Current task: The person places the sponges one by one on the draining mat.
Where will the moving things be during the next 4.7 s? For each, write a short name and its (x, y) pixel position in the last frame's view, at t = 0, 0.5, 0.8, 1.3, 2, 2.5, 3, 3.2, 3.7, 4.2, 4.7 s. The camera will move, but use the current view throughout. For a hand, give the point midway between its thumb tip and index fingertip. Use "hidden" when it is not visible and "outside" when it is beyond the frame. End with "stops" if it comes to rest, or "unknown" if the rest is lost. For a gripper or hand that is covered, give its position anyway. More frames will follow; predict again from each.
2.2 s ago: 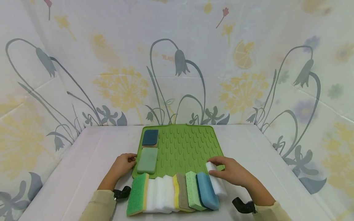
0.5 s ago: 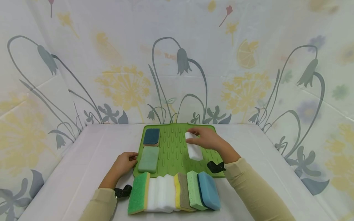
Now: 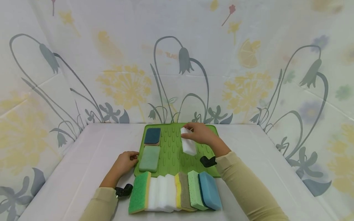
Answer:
white sponge: (188, 141) (181, 139) (178, 137) (176, 136) (172, 136) (171, 137) stops
right hand: (183, 132) (177, 129) (174, 128) (172, 127) (169, 127) (168, 128) (167, 131) (168, 134) (166, 136) (168, 135) (171, 130)

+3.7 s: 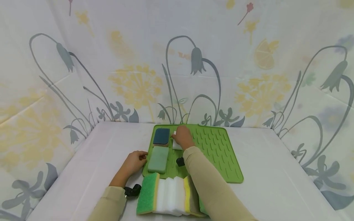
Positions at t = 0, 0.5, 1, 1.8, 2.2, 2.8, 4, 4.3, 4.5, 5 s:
right hand: (175, 137) (177, 136) (180, 131) (188, 135) (193, 140) (205, 151) (219, 178) (219, 182) (217, 183) (217, 184)

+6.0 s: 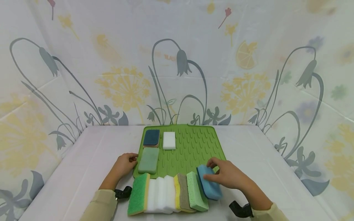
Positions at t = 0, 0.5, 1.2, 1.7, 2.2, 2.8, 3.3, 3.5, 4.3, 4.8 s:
light blue sponge: (210, 182) (208, 176) (201, 166) (193, 158) (185, 153) (178, 152) (175, 155) (175, 156) (172, 158) (171, 158)
right hand: (206, 172) (204, 166) (197, 156) (190, 149) (182, 144) (176, 143) (173, 146) (172, 148) (169, 151) (168, 151)

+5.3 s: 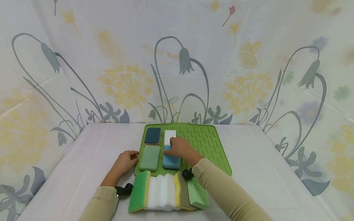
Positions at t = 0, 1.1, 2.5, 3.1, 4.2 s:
right hand: (169, 150) (175, 151) (192, 168) (192, 174) (192, 175)

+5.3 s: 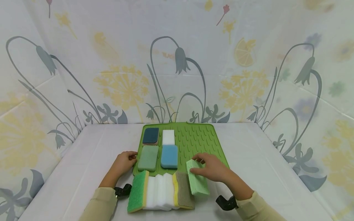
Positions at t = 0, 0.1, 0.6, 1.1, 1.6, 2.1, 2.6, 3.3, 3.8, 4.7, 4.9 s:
light green cellulose sponge: (198, 177) (197, 176) (196, 164) (194, 153) (191, 144) (190, 138) (188, 136) (186, 136) (185, 136) stops
right hand: (192, 165) (192, 163) (191, 152) (189, 142) (188, 133) (187, 128) (186, 126) (184, 126) (181, 127) (180, 131) (180, 130)

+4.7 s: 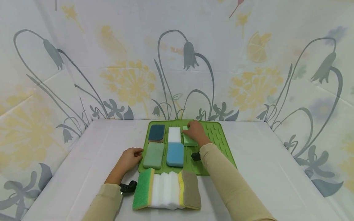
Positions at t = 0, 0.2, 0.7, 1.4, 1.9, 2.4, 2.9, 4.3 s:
right hand: (186, 129) (187, 128) (187, 130) (189, 137) (189, 146) (189, 157) (187, 168) (183, 175)

